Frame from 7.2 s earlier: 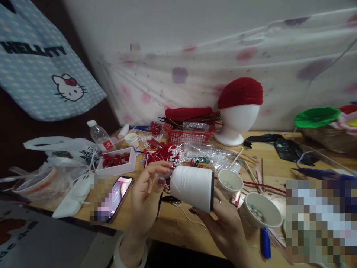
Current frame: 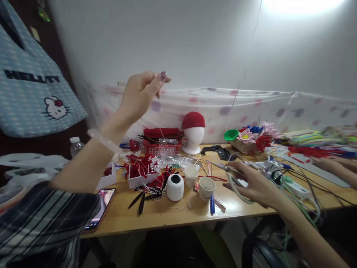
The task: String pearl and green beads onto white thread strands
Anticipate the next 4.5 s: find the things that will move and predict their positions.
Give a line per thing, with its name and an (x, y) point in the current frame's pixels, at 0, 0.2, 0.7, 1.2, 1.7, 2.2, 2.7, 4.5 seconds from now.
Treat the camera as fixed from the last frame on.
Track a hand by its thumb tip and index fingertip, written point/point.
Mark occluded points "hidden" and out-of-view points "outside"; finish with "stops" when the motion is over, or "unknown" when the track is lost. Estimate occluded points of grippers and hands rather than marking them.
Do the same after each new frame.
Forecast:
white thread spool: (175, 187) (175, 187) (175, 187) (175, 187) (175, 187) (175, 187) (175, 187) (213, 153)
white thread strand: (161, 130) (179, 117) (182, 120) (177, 121) (176, 119) (173, 118) (169, 119) (152, 135)
scissors with pale green handles: (234, 181) (208, 176) (199, 179) (196, 185) (200, 181) (199, 176) (208, 178) (228, 190)
left hand: (166, 72)/(168, 89) (208, 42)/(197, 66) (219, 49)/(206, 69) (197, 79)/(191, 90) (182, 92)/(176, 96) (177, 94)/(172, 96) (174, 92)/(169, 92) (145, 130)/(137, 140)
right hand: (225, 181)/(225, 168) (205, 181)/(203, 168) (199, 189)/(195, 176) (192, 190)/(191, 183) (200, 192)/(196, 180) (198, 186)/(195, 172) (206, 184)/(207, 177) (208, 148)/(210, 145)

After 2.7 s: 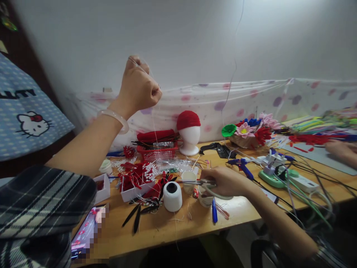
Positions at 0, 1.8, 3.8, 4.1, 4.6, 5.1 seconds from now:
white thread spool: (172, 197) (211, 153) (206, 159) stops
white thread strand: (155, 125) (137, 145) hidden (140, 148) (162, 158) (141, 156)
scissors with pale green handles: (205, 185) (225, 200) stops
left hand: (157, 94)/(149, 96) (128, 140)/(120, 154) (99, 164)/(100, 150) (125, 145)/(130, 138) (165, 156)/(168, 158) (131, 134)/(132, 141)
right hand: (204, 192)/(205, 183) (205, 149)/(207, 145) (287, 108)/(270, 108) (206, 110)/(182, 131) (169, 134)/(158, 162) (162, 180)/(169, 184)

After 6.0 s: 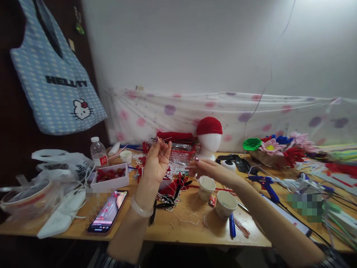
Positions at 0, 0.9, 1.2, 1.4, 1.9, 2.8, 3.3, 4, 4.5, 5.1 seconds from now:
white thread strand: (167, 145) (192, 152) (190, 152) (187, 153) (186, 151) (191, 160) (186, 159) (167, 146) (173, 145) (172, 161)
left hand: (162, 137)/(159, 142) (189, 159)/(187, 156) (193, 162)/(188, 161) (183, 156)/(184, 159) (176, 145)/(177, 150) (191, 161)/(195, 164) (184, 135)/(187, 142) (127, 126)/(128, 125) (119, 135)/(122, 137) (128, 138)/(132, 141)
right hand: (192, 160)/(191, 166) (192, 140)/(191, 146) (191, 141)/(192, 146) (193, 141)/(193, 148) (194, 154)/(195, 155) (193, 157)/(194, 160) (194, 157)/(177, 163) (204, 145)/(203, 141) (232, 137)/(230, 136) (221, 156)/(221, 159)

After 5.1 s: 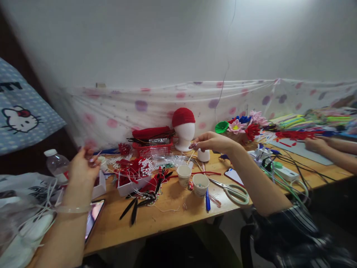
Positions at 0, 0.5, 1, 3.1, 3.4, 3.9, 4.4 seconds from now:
white thread strand: (142, 157) (171, 157) (174, 152) (168, 157) (163, 158) (160, 162) (159, 163)
scissors with pale green handles: (230, 191) (230, 191) (230, 191) (213, 166) (223, 183) stops
left hand: (88, 143)/(93, 146) (171, 153)/(170, 157) (171, 148)/(170, 155) (168, 148)/(167, 162) (164, 150)/(161, 162) (161, 154)/(159, 163) (158, 155)/(157, 164)
right hand: (189, 143)/(189, 145) (172, 156)/(169, 158) (177, 151)/(175, 152) (206, 166)/(205, 174) (223, 186)/(226, 191) (242, 171)/(245, 167) (237, 166)/(239, 163)

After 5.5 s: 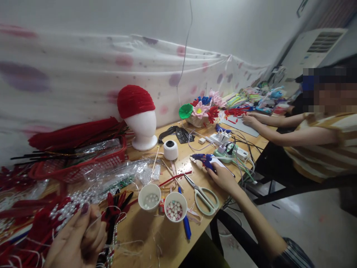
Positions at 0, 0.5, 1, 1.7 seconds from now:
white thread strand: (95, 221) (98, 220) (100, 219) (110, 210)
blue hot glue gun: (205, 160) (198, 166) stops
right hand: (205, 172)/(207, 167) (199, 175)/(201, 170) (225, 179)/(235, 171) (155, 217)/(154, 202)

